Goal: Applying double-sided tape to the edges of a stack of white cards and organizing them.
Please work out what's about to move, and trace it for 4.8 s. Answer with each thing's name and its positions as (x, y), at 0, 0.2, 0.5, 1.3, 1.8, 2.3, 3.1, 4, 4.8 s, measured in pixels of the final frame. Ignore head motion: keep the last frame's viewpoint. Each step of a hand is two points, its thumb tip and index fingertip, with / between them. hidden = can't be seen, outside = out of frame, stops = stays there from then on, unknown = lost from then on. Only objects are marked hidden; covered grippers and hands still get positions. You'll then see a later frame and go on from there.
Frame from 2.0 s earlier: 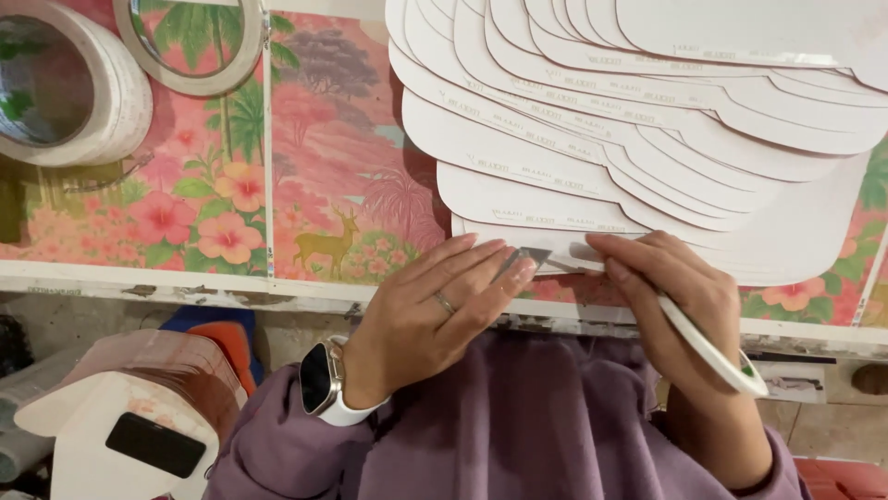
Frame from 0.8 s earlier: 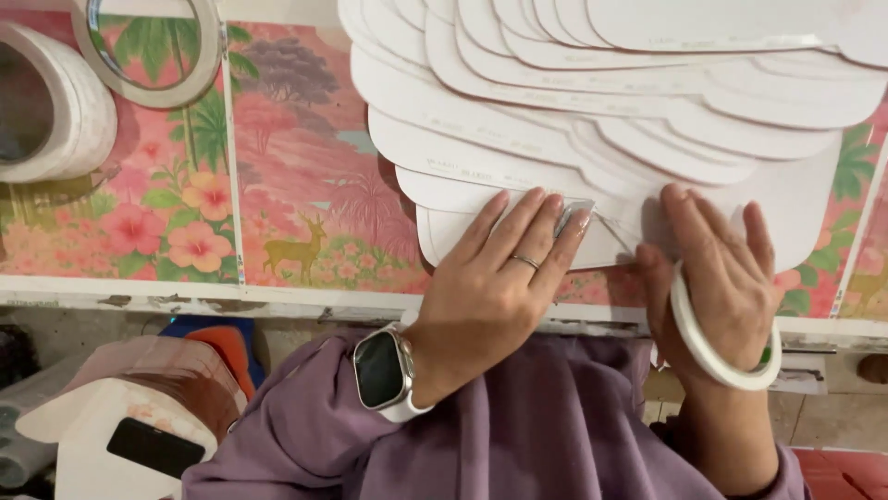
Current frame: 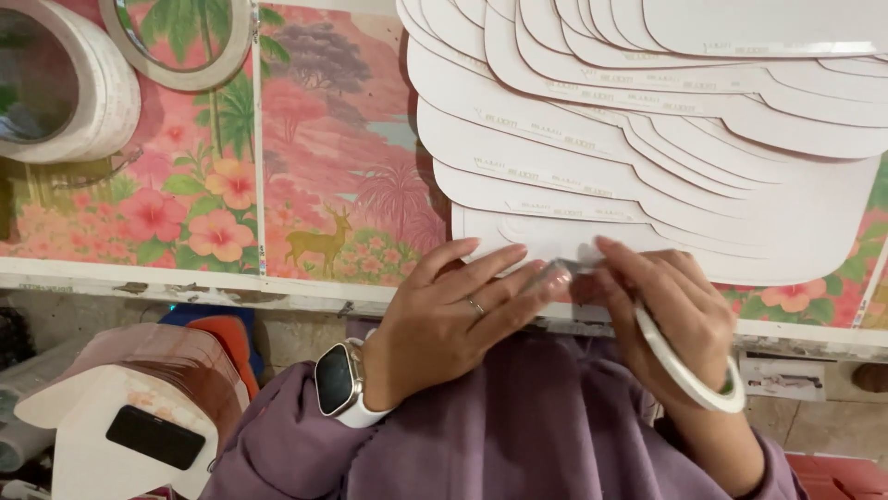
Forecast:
thin double-sided tape roll: (690, 358) (768, 361) (755, 359) (725, 369) (749, 361) (767, 376) (690, 356) (782, 380) (690, 364)
small metal cutter blade: (554, 274) (548, 265) (701, 251) (571, 235) (543, 272) (746, 270) (551, 277) (734, 282) (555, 275)
left hand: (517, 301)/(555, 281) (531, 298)/(555, 275) (655, 298)/(699, 265) (541, 272)/(577, 243) (532, 294)/(554, 272) (665, 265)/(739, 274) (525, 307)/(555, 288) (694, 301)/(732, 278) (522, 313)/(558, 289)
right hand: (612, 272)/(611, 248) (683, 256)/(700, 247) (699, 258)/(687, 256) (651, 281)/(636, 264) (671, 258)/(683, 249) (723, 270)/(732, 279) (608, 275)/(589, 288) (728, 262)/(735, 272) (609, 276)/(597, 253)

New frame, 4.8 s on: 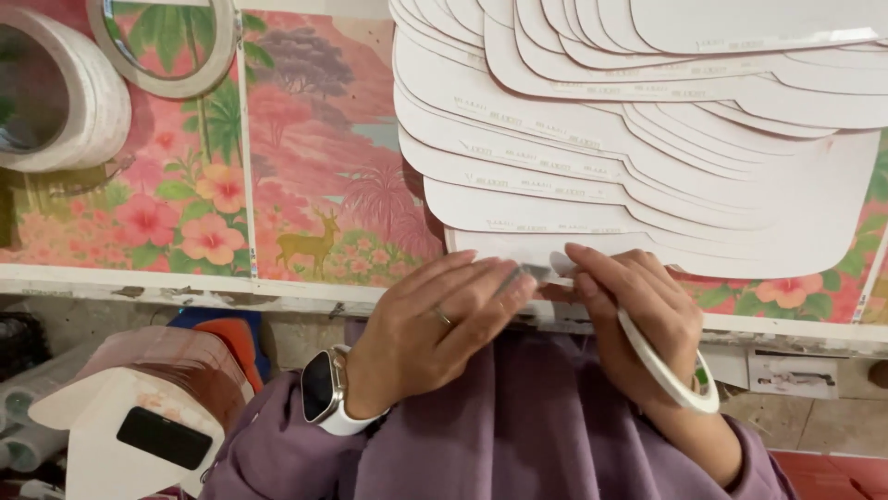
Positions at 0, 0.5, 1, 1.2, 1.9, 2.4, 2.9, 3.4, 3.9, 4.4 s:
thin double-sided tape roll: (669, 361) (720, 352) (716, 362) (694, 373) (732, 366) (760, 380) (688, 406) (878, 331) (646, 358) (719, 363)
small metal cutter blade: (529, 275) (578, 264) (610, 223) (610, 226) (540, 272) (747, 277) (640, 243) (481, 236) (493, 281) (520, 278)
fanned stack of white cards: (635, 174) (635, 174) (633, 174) (629, 177) (642, 177) (642, 177) (642, 178) (613, 182) stops
left hand: (497, 313)/(531, 288) (565, 305)/(586, 278) (584, 242)/(612, 220) (594, 255)/(626, 228) (514, 298)/(544, 279) (693, 307)/(750, 303) (603, 270)/(639, 238) (465, 266)/(473, 241) (469, 313)/(504, 293) (508, 298)/(533, 279)
right hand: (588, 274)/(576, 251) (657, 247)/(659, 250) (649, 263)/(666, 241) (642, 282)/(644, 284) (650, 271)/(660, 269) (703, 268)/(721, 281) (641, 320)/(638, 316) (849, 265)/(857, 259) (559, 282)/(550, 296) (643, 259)/(666, 277)

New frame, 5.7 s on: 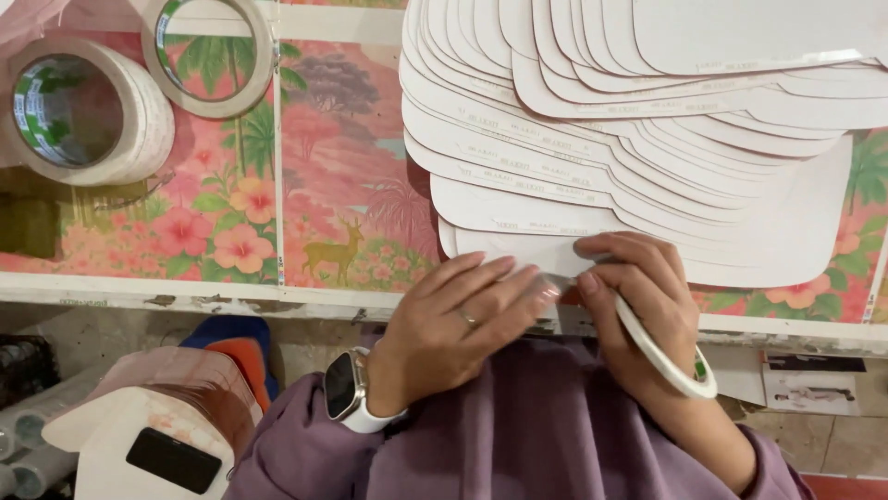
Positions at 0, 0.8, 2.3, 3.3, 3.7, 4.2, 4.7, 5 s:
thin double-sided tape roll: (665, 347) (788, 382) (660, 361) (766, 384) (687, 389) (670, 356) (740, 361) (728, 353)
small metal cutter blade: (548, 285) (750, 287) (488, 279) (675, 273) (625, 234) (538, 277) (672, 260) (607, 199)
left hand: (519, 308)/(553, 291) (678, 311)/(752, 304) (477, 306)/(477, 304) (637, 283)/(683, 273) (614, 298)/(633, 238) (512, 307)/(538, 285) (633, 307)/(673, 273) (589, 238)/(622, 214)
right hand: (591, 275)/(584, 284) (727, 278)/(720, 276) (570, 285)/(563, 305) (712, 268)/(717, 277) (635, 291)/(641, 280) (595, 276)/(597, 244) (672, 264)/(674, 268) (670, 265)/(683, 244)

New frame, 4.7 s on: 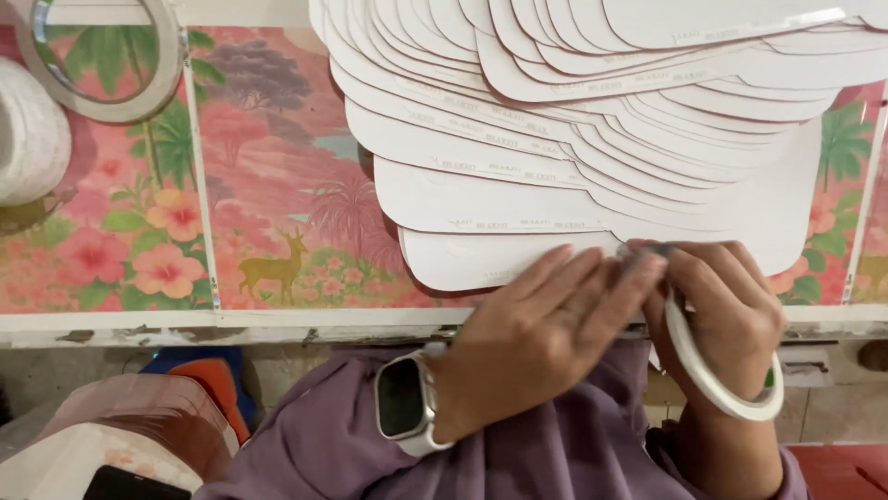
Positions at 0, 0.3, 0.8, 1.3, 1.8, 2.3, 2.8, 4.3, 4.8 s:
thin double-sided tape roll: (723, 358) (710, 350) (709, 372) (737, 348) (740, 379) (693, 420) (665, 355) (654, 348) (709, 347)
small metal cutter blade: (645, 254) (570, 190) (501, 249) (490, 280) (653, 260) (575, 255) (514, 279) (484, 282) (496, 279)
left hand: (605, 309)/(646, 269) (554, 233)/(587, 205) (490, 297)/(508, 262) (474, 305)/(494, 284) (635, 277)/(656, 256) (567, 281)/(580, 244) (487, 309)/(513, 291) (468, 317)/(486, 296) (487, 320)/(511, 286)
right hand: (646, 256)/(648, 260) (644, 257)/(656, 233) (614, 284)/(603, 266) (638, 251)/(653, 246) (669, 269)/(685, 264) (608, 315)/(601, 312) (579, 274)/(583, 251) (564, 279)/(556, 291) (631, 248)/(651, 260)

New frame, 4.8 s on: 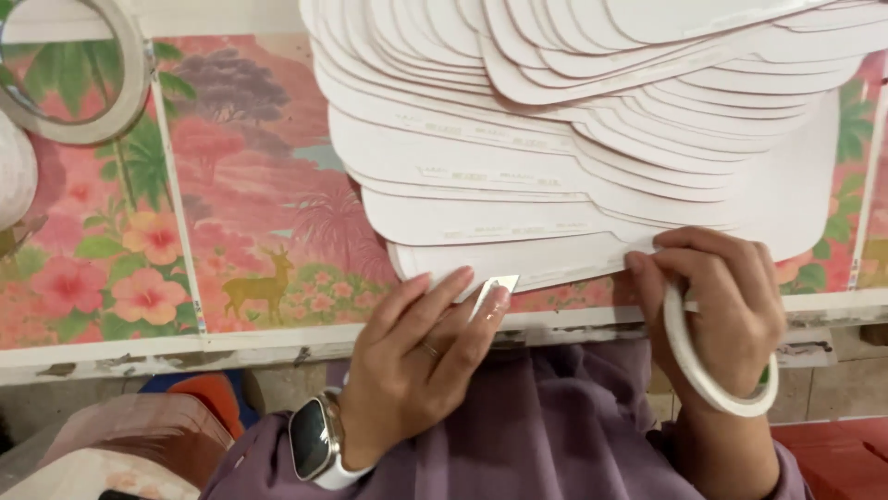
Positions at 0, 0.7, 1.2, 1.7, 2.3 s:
thin double-sided tape roll: (720, 350) (707, 348) (674, 386) (727, 351) (728, 377)
small metal cutter blade: (497, 290) (570, 233) (515, 254) (493, 284) (626, 252)
left hand: (490, 333)/(513, 297) (579, 280)/(578, 229) (497, 305)/(517, 265) (468, 321)/(496, 294) (597, 260)/(640, 239)
right hand: (634, 249)/(656, 260) (628, 258)/(633, 224) (592, 307)/(589, 310) (638, 250)/(643, 254) (643, 262)/(650, 253)

